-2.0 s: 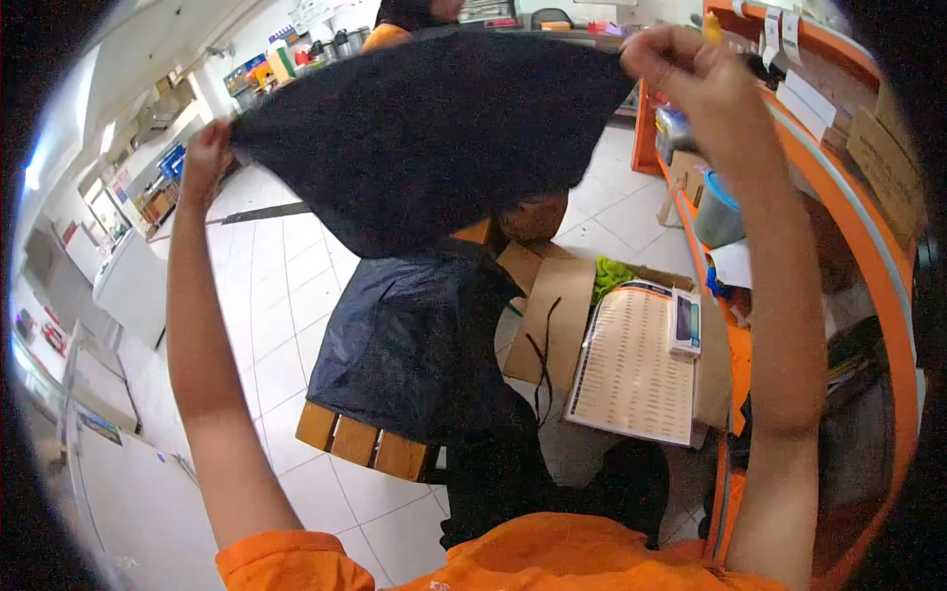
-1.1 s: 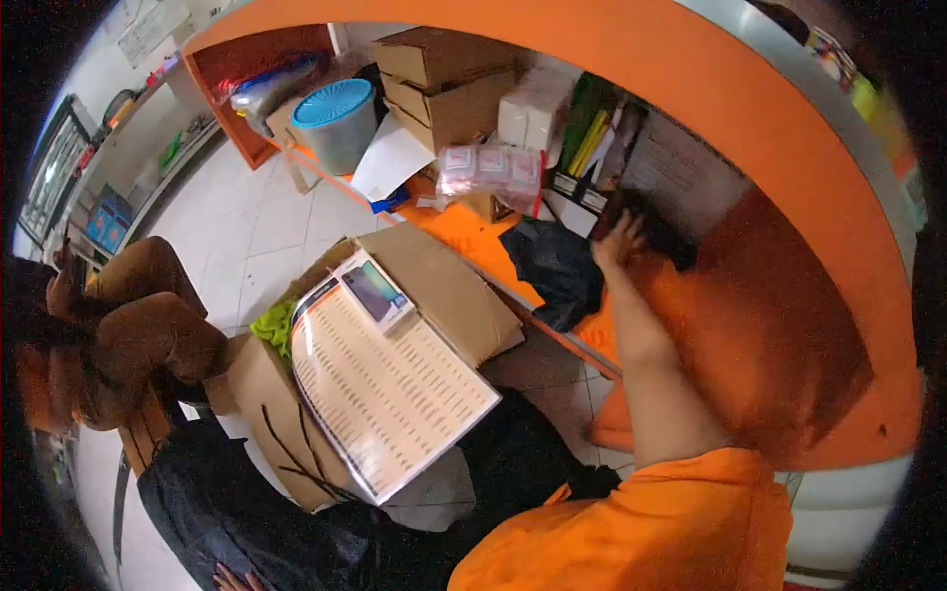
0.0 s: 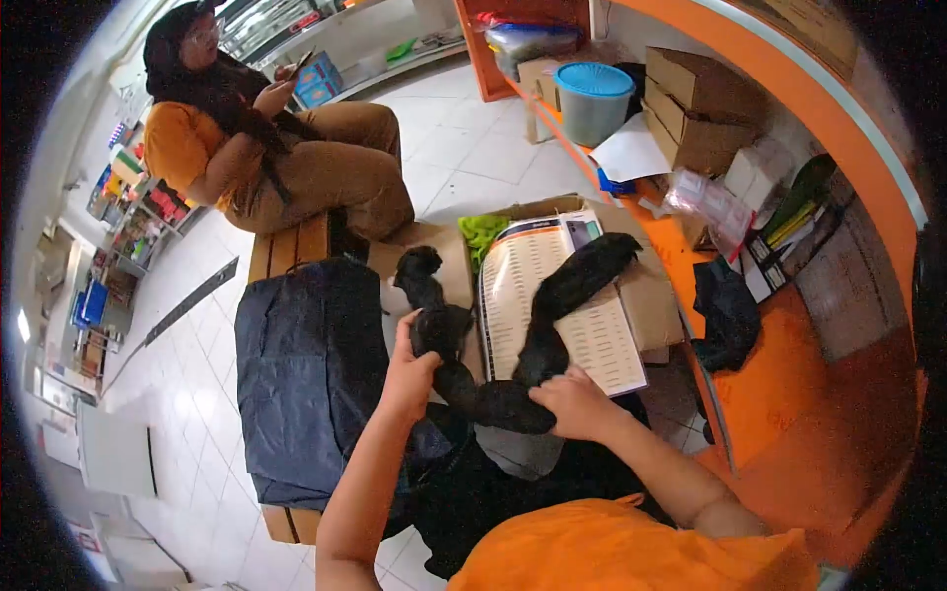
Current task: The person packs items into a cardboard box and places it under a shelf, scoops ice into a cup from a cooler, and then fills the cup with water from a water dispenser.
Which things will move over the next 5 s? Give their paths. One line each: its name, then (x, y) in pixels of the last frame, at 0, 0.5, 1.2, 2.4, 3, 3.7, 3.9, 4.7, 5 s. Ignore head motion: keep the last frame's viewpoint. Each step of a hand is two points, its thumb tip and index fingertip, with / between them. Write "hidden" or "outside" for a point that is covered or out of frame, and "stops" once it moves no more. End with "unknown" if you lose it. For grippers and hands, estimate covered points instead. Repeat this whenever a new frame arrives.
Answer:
crumpled black apron: (503, 402) (521, 408) (530, 376) (501, 421) (537, 417) (532, 424) (532, 421) (466, 428) (425, 377)
clear plastic bag: (394, 295) (390, 287) (446, 299) (503, 289) (641, 256) (549, 278) (580, 132) (527, 293) (529, 303)
left hand: (441, 358)/(427, 312) (474, 373)/(455, 345) (492, 395)/(475, 352) (450, 386)/(453, 356) (472, 407)/(476, 373) (466, 417)/(481, 381) (465, 394)/(476, 367) (350, 345)/(379, 320) (427, 363)/(388, 318)
right hand: (550, 417)/(535, 393) (570, 428)/(575, 382) (516, 394)/(526, 335) (527, 384)/(555, 283) (766, 222)/(756, 174) (584, 248)/(575, 245) (683, 121)/(659, 112) (563, 339)/(578, 309) (578, 371)/(566, 337)

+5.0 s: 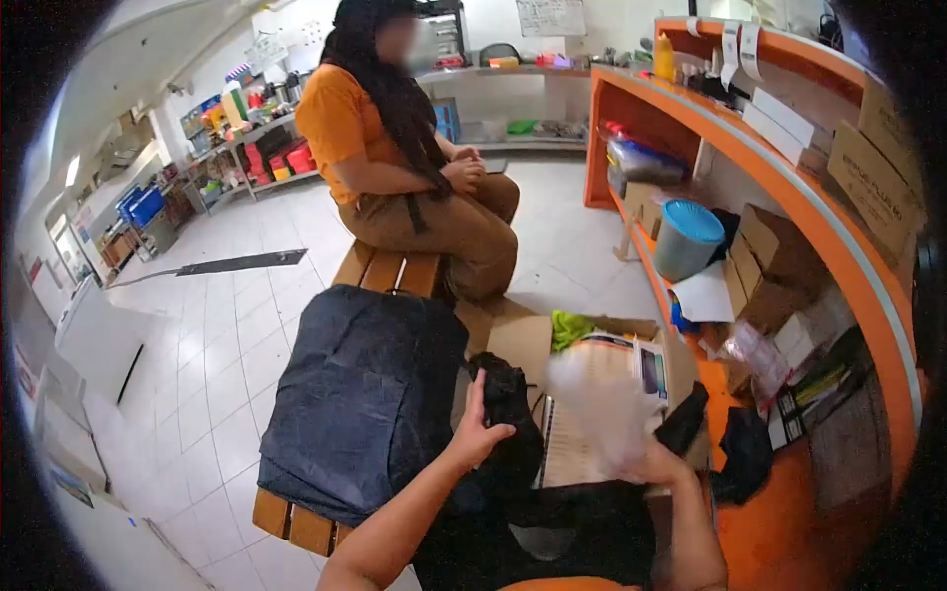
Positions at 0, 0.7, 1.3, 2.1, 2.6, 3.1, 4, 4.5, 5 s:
crumpled black apron: (511, 436) (546, 440) (579, 442) (742, 377) (735, 333) (284, 396) (334, 429) (337, 413) (337, 413)
black fabric apron: (744, 454) (744, 454) (744, 454) (744, 454) (744, 454) (744, 454) (744, 454) (748, 446) (713, 402)
clear plastic bag: (604, 402) (571, 474) (537, 436) (447, 388) (381, 422) (412, 448) (481, 499) (525, 508) (525, 508)
left hand: (511, 424)/(485, 374) (578, 489)/(576, 449) (551, 456)/(547, 416) (414, 375)/(375, 360) (210, 389)/(239, 382) (263, 392)/(251, 367) (324, 424)/(310, 399) (340, 440)/(326, 398) (595, 393)/(606, 338)
right hand: (626, 468)/(623, 438) (583, 479)/(592, 439) (549, 508)/(589, 430) (750, 392)/(766, 384) (754, 346)/(787, 343) (340, 445)/(316, 339) (534, 532)/(533, 527) (774, 442)/(776, 441) (776, 362)/(757, 336)

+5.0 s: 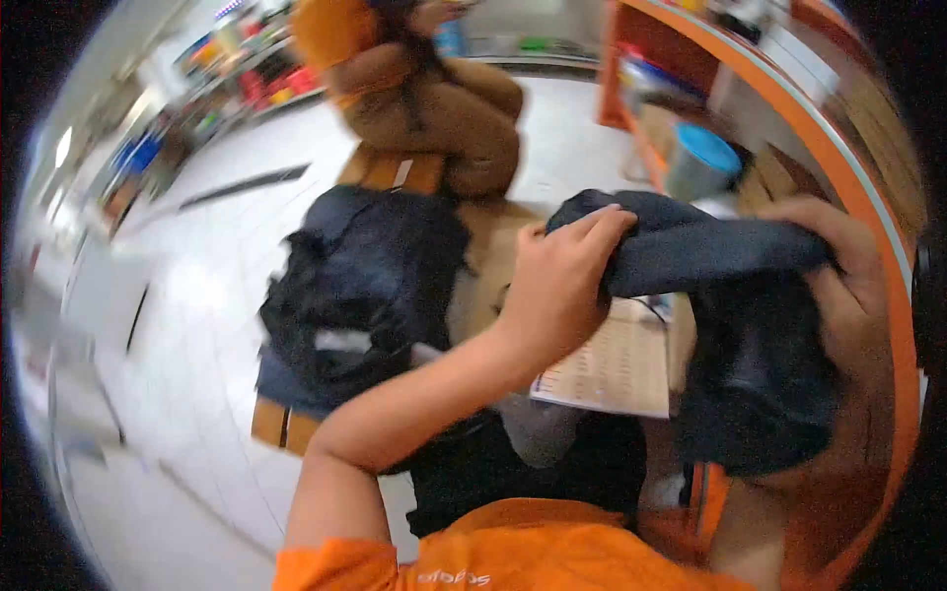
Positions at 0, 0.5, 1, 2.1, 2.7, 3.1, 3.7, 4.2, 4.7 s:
black fabric apron: (725, 295) (371, 82) (366, 315) (372, 299) stops
clear plastic bag: (533, 421) (533, 421) (499, 402) (668, 395) (692, 392) (727, 395) (735, 395) (721, 192) (481, 154)
left hand: (599, 276)/(612, 215) (170, 131)/(183, 107) (339, 319)/(324, 281) (345, 326)/(334, 298) (322, 352)/(307, 326) (331, 357)/(309, 339) (343, 361)/(312, 343) stops
right hand: (794, 255)/(773, 223) (490, 60)/(448, 45) (459, 405)/(461, 365) (850, 358)/(846, 352) (679, 390)/(703, 353) (695, 435)/(738, 408) (714, 391)/(722, 382) (715, 196)/(738, 196) (472, 270)/(474, 240)

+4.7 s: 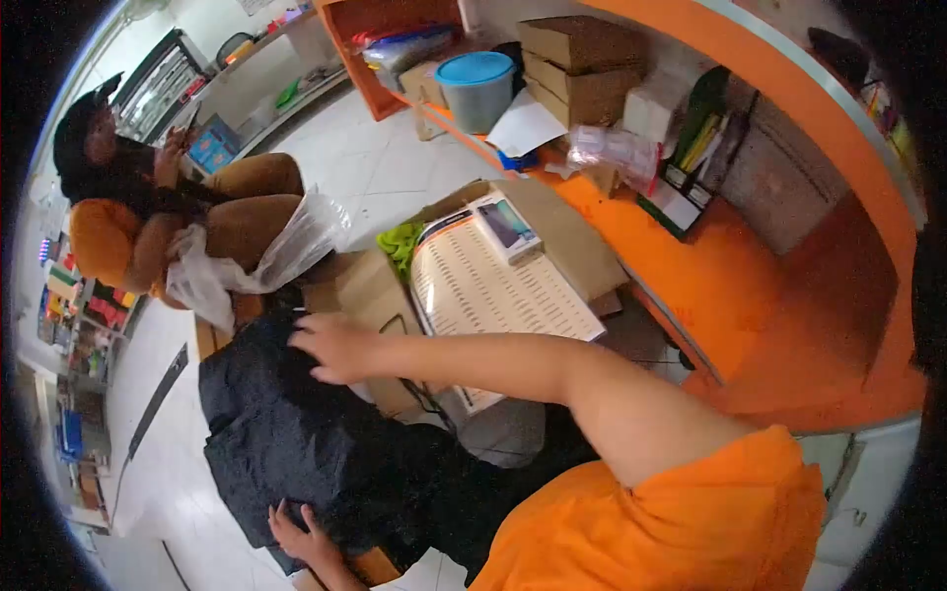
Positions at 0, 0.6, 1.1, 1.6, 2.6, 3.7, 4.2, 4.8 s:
clear plastic bag: (252, 266) (358, 281) stops
laminated printed sheet: (496, 295) (496, 295) (496, 295) (479, 268) (230, 336) (262, 340) (257, 352) (256, 351)
small white phone box: (506, 226) (506, 226) (506, 226) (513, 181) (658, 243) stops
large open cardboard box: (473, 288) (473, 288) (473, 288) (473, 288) (478, 286) (489, 310) stops
left hand: (301, 508)/(281, 508) (301, 500)/(278, 499) (383, 425)/(356, 399) (446, 353)/(452, 320) (244, 446)/(230, 438) (251, 452)/(246, 446) (245, 472)/(243, 464) (242, 472)/(239, 468)
right hand: (322, 363)/(304, 337) (676, 213)/(694, 195) (558, 272)/(565, 253) (528, 184)/(528, 167) (517, 290)/(533, 261) (542, 403)/(536, 386) (521, 328)/(510, 316) (499, 309)/(499, 308)

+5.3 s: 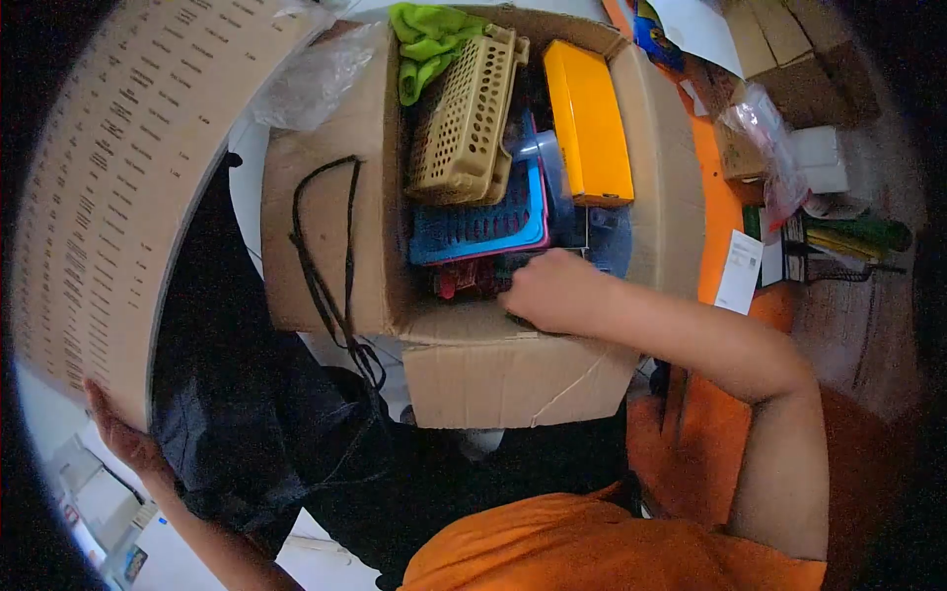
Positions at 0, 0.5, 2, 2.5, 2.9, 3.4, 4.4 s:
laminated printed sheet: (118, 170) (133, 175) (109, 270) (116, 251) (123, 174) (124, 163) (139, 217)
beige plastic basket: (465, 118) (465, 118) (465, 118) (465, 118) (472, 91) (526, 216) (486, 178)
stacked blue and pink baskets: (479, 225) (479, 225) (476, 122) (478, 203) (481, 220) stops
left hand: (93, 395)/(93, 372) (88, 391)/(92, 373) (119, 401)/(81, 379) (106, 401)/(84, 374) (90, 391)/(90, 368) stops
right hand: (531, 304)/(525, 298) (569, 293)/(564, 287) (508, 112)/(509, 74) (517, 189)/(513, 145) (487, 114)/(471, 81) (605, 291)/(584, 261) (421, 114)/(446, 104)

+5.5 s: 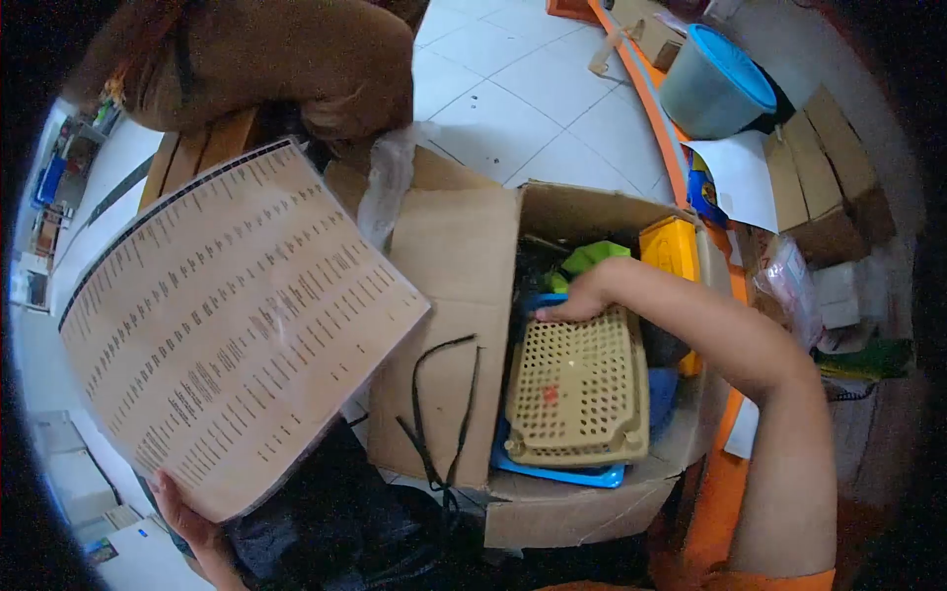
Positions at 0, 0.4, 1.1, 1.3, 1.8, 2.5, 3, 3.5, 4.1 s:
laminated printed sheet: (244, 328) (245, 334) (234, 321) (237, 326) (192, 344) (215, 520) outside stops
beige plastic basket: (577, 384) (585, 379) (581, 394) (590, 397) (626, 291) (322, 451) (182, 590) (146, 559) (252, 568)
stacked blue and pink baskets: (559, 421) (555, 416) (595, 306) (609, 317) (736, 346) outside outside hidden (173, 571)
lime green cloth: (589, 262) (552, 264) (646, 259) (632, 300) hidden hidden outside outside outside
left hand: (159, 476)/(156, 442) (158, 478)/(156, 446) (167, 470)/(172, 436) (176, 467)/(183, 428) (164, 474)/(166, 433) outside outside outside (162, 587)/(174, 543)
right hand: (536, 320)/(575, 313) (538, 322)/(571, 338) (589, 311)/(602, 274) (607, 305)/(597, 269) (745, 319)/(743, 296) (651, 555)/(644, 457) (215, 503)/(223, 462) (160, 559)/(148, 499) (126, 501)/(133, 467)

